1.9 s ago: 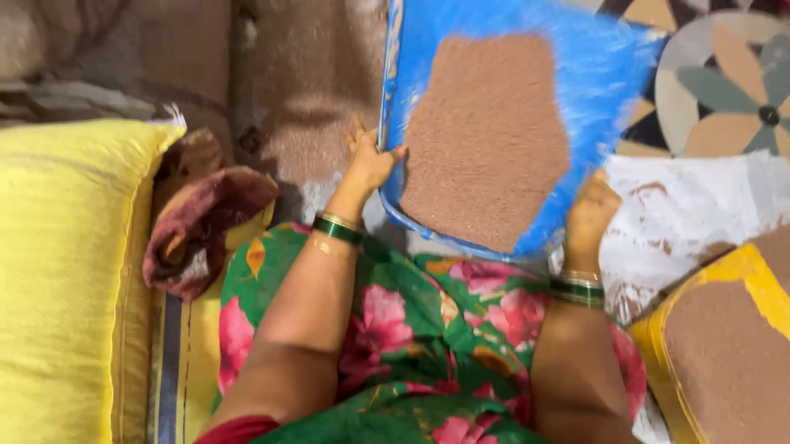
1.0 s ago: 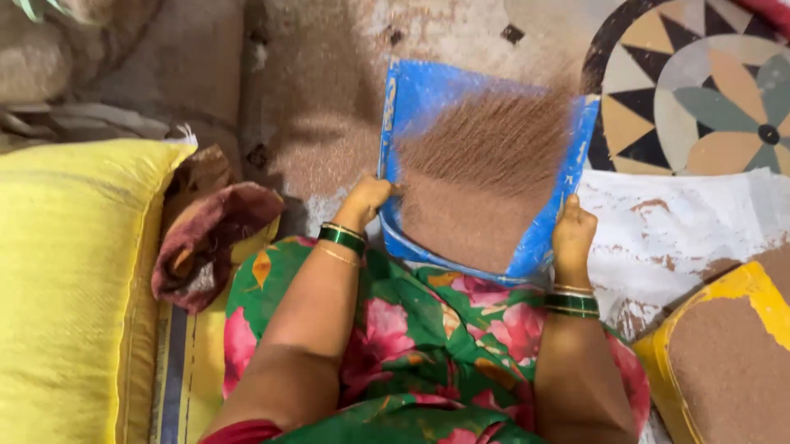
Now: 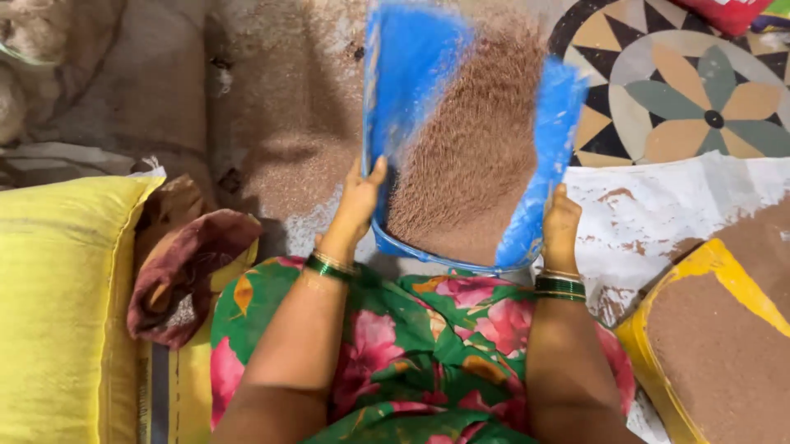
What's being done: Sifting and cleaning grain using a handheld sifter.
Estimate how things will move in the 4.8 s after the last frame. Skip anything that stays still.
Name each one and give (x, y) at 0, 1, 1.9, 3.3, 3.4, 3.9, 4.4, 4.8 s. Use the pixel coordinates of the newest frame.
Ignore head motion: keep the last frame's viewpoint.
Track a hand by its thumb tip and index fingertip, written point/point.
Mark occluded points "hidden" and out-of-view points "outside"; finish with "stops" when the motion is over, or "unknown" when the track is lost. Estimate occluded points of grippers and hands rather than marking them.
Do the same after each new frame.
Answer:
blue winnowing tray with grain: (467, 146) (498, 132) (459, 170) (519, 121) (485, 148) (511, 120) (510, 120) (498, 132)
left hand: (388, 158)/(385, 143) (385, 177)/(384, 161) (370, 150)/(384, 160) (393, 167)/(393, 161) (387, 176)/(385, 165) (394, 165)/(393, 157) stops
right hand: (561, 185)/(545, 209) (603, 187)/(575, 206) (553, 180)/(544, 205) (623, 188)/(594, 210) (572, 198)/(563, 216) (608, 189)/(591, 216) (608, 193)/(582, 207) (593, 177)/(580, 207)

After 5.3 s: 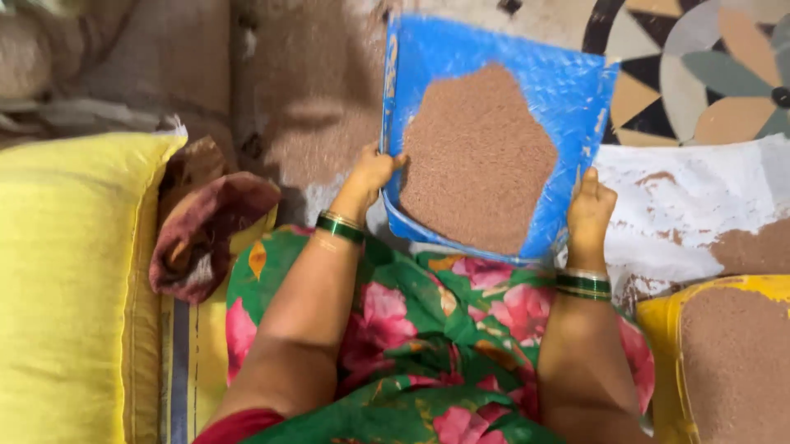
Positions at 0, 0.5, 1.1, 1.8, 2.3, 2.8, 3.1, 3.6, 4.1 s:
blue winnowing tray with grain: (491, 142) (485, 154) (482, 143) (509, 123) (497, 134) (484, 140) (490, 140) (519, 118) (525, 115)
left hand: (405, 161)/(406, 161) (404, 146)/(413, 155) (396, 163)/(396, 158) (398, 159)/(398, 142) (405, 165)/(405, 152) (401, 160)/(403, 155) (394, 168)/(393, 159) (401, 157)/(401, 143) (402, 159)/(402, 141)
right hand: (593, 170)/(577, 199) (584, 175)/(572, 203) (581, 170)/(566, 198) (616, 177)/(593, 205) (594, 183)/(575, 209) (584, 168)/(571, 195) (596, 185)/(580, 211) (615, 187)/(593, 215) (627, 186)/(599, 213)

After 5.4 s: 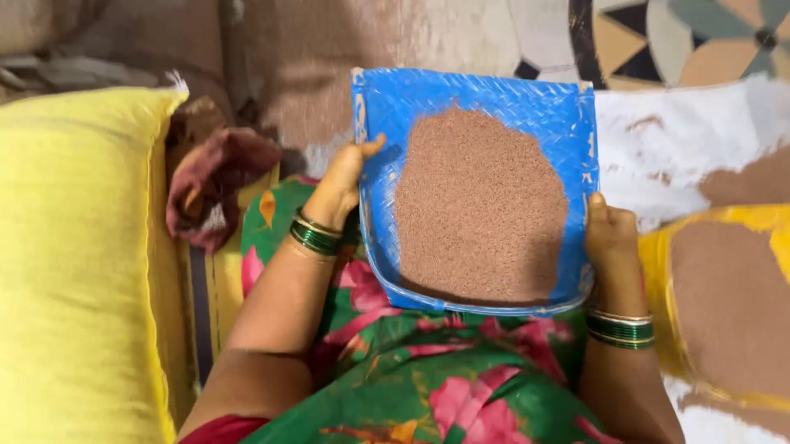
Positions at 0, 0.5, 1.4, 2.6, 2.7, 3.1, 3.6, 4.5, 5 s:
blue winnowing tray with grain: (476, 189) (482, 196) (484, 203) (484, 215) (483, 213) (485, 206) (481, 205) (480, 193) (471, 196)
left hand: (381, 132)/(397, 138) (408, 162)/(388, 140) (409, 168)/(406, 139) (412, 150)/(389, 135) (415, 149)/(389, 138) (412, 145)/(388, 132) (409, 162)/(396, 143) (408, 153)/(399, 143) (403, 156)/(397, 144)
right hand: (600, 196)/(593, 232) (549, 160)/(555, 149) (480, 128)/(477, 128) (524, 206)/(494, 180) (523, 202)/(499, 176) (534, 260)/(502, 238) (506, 210)/(477, 185) (484, 289)/(470, 273) (530, 186)/(515, 172)

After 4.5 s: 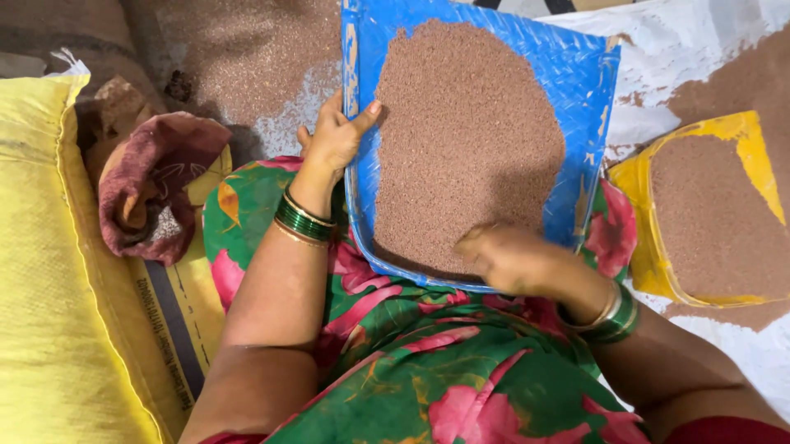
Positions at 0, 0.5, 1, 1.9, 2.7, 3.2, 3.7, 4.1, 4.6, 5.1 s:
left hand: (381, 105)/(367, 91) (375, 110)/(365, 92) (382, 100)/(367, 85) (388, 97)/(378, 73) (387, 112)/(380, 92) (382, 101)/(376, 95) (386, 108)/(375, 93) (382, 105)/(362, 94) (379, 99)/(364, 88) (375, 72)/(360, 59)
right hand: (482, 256)/(466, 239) (531, 134)/(513, 117) (500, 92)/(486, 82) (481, 40)/(486, 35) (487, 18)/outside (437, 160)/(417, 115) (486, 212)/(454, 211) (504, 96)/(501, 87) outside/(550, 4) (438, 187)/(406, 155)

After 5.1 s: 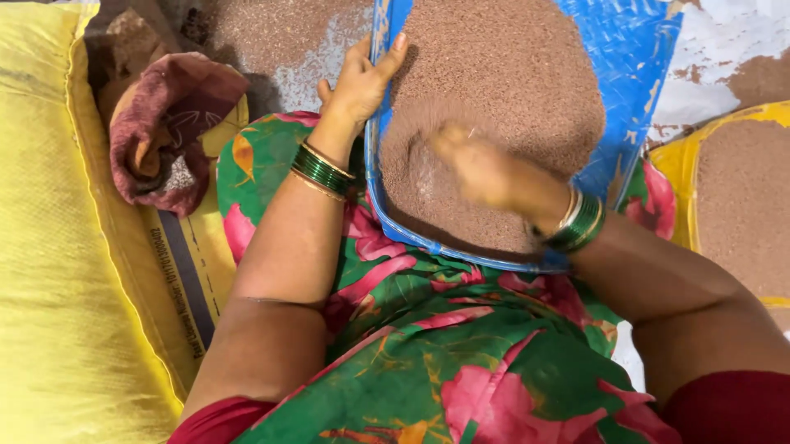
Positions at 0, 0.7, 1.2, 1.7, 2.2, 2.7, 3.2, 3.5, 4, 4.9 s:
blue winnowing tray with grain: (509, 117) (505, 117) (502, 125) (504, 125) (507, 131) (507, 135) (508, 134) (509, 123) (513, 125) (529, 126)
left hand: (406, 42)/(390, 30) (411, 47)/(386, 34) (415, 45)/(401, 26) (418, 44)/(387, 16) (416, 49)/(402, 31) (417, 60)/(409, 50) (411, 61)/(406, 53) (416, 42)/(388, 32) (417, 40)/(386, 29) (413, 123)/(420, 73)
right hand: (462, 171)/(431, 134) (520, 155)/(479, 105) (520, 185)/(508, 186) (433, 173)/(427, 158) (467, 130)/(448, 141) (486, 39)/outside (425, 213)/(412, 156) (568, 37)/(564, 13) (556, 164)/(539, 145) (696, 139)/(665, 132)

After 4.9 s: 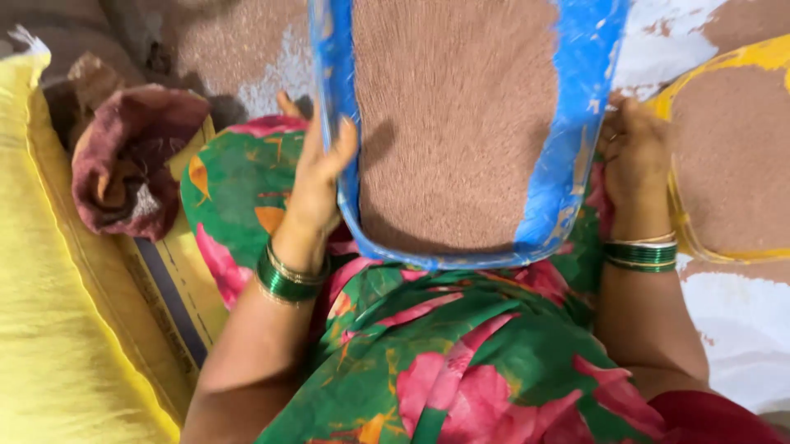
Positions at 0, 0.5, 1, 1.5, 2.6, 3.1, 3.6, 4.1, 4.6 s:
blue winnowing tray with grain: (463, 111) (486, 74) outside outside outside outside (448, 24) (434, 42) (442, 45)
left hand: (348, 125)/(338, 78) (335, 103)/(298, 82) outside/(269, 6) (250, 26)/(272, 56) (323, 51)/(322, 42) (336, 62)/(334, 57) (339, 66)/(339, 62) (322, 54)/(333, 56) (332, 73)/(334, 65)
right hand: (637, 99)/(607, 95) (606, 116)/(600, 106) outside/(630, 30) (655, 42)/(607, 92) (617, 43)/(594, 87) (603, 40)/(585, 89) (585, 36)/(565, 79) (566, 37)/(552, 78) (575, 43)/(560, 87)

